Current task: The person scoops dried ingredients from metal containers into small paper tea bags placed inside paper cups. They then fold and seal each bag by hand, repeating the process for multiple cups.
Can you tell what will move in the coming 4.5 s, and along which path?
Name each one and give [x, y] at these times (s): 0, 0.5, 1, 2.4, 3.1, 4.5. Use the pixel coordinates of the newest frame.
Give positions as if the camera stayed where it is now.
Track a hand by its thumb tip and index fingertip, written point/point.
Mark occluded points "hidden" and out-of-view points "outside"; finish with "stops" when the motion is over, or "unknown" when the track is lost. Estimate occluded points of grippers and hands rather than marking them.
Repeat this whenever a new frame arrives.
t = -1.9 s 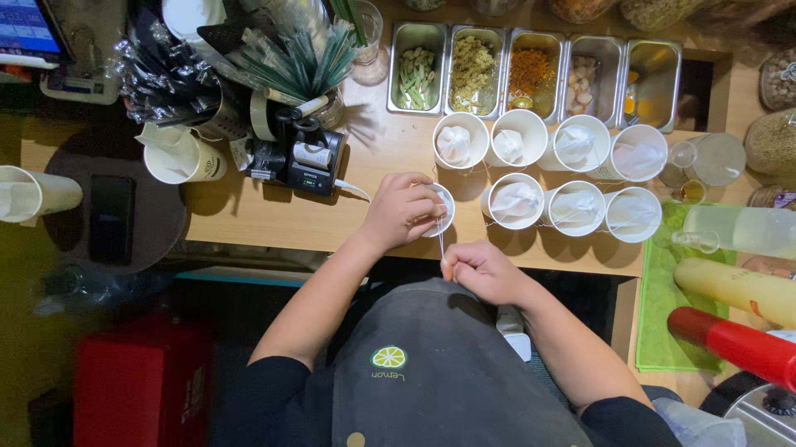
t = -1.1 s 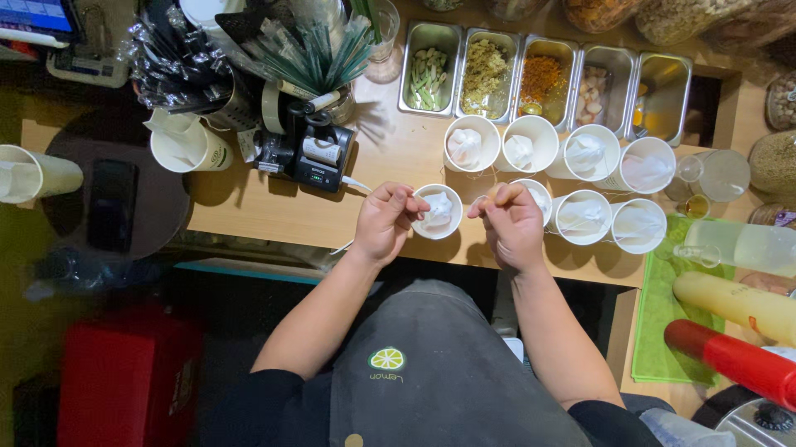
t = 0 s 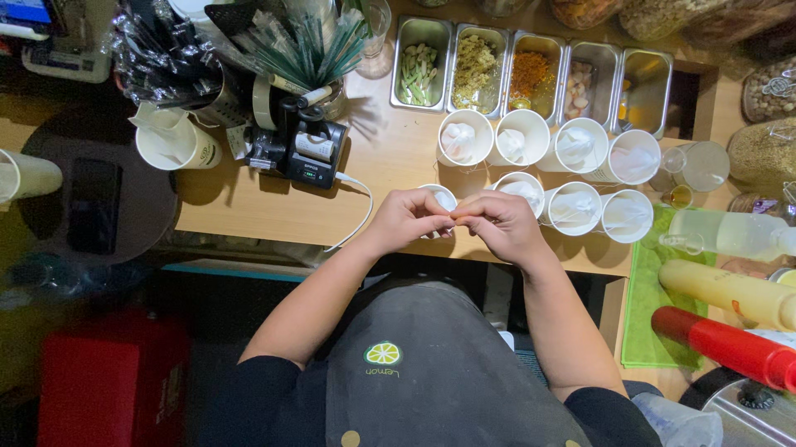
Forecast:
white paper tea bag: [440, 202] [439, 210] [436, 209] [430, 203] [426, 211] [434, 221]
left hand: [446, 220]/[446, 219] [436, 215]/[436, 211] [431, 210]/[431, 206] [410, 193]/[409, 195] [441, 224]/[440, 218] [415, 193]/[416, 195]
right hand: [464, 220]/[456, 213] [470, 225]/[465, 220] [447, 204]/[448, 196] [462, 206]/[456, 207] [439, 233]/[438, 217] [467, 233]/[460, 233]

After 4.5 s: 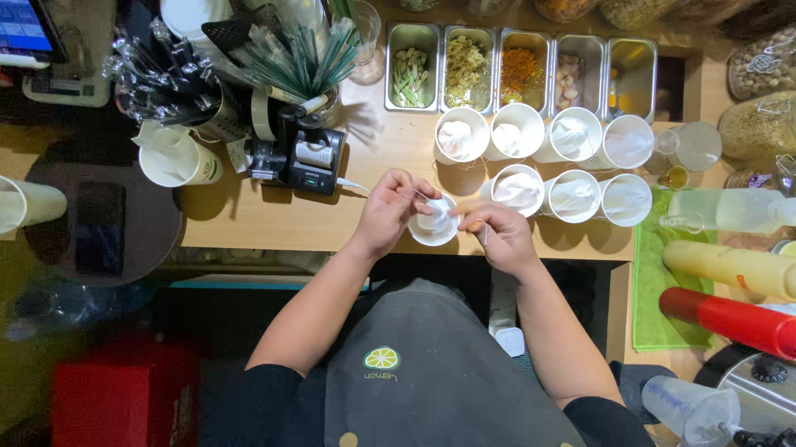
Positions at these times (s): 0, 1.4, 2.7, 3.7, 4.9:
white paper tea bag: [434, 217] [463, 183] stops
white paper cup: [177, 159] [177, 159] [405, 211] [402, 209] [379, 209]
white paper tea bag: [165, 149] [165, 149] [413, 217] [411, 210] hidden
left hand: [413, 192]/[415, 194] [203, 155]/[97, 139] [409, 239]/[401, 180] [408, 219]/[411, 211] [416, 226]/[424, 210]
right hand: [468, 227]/[461, 228] [399, 267]/[383, 250] [440, 256]/[437, 256] [432, 273]/[427, 278] [424, 238]/[418, 223]

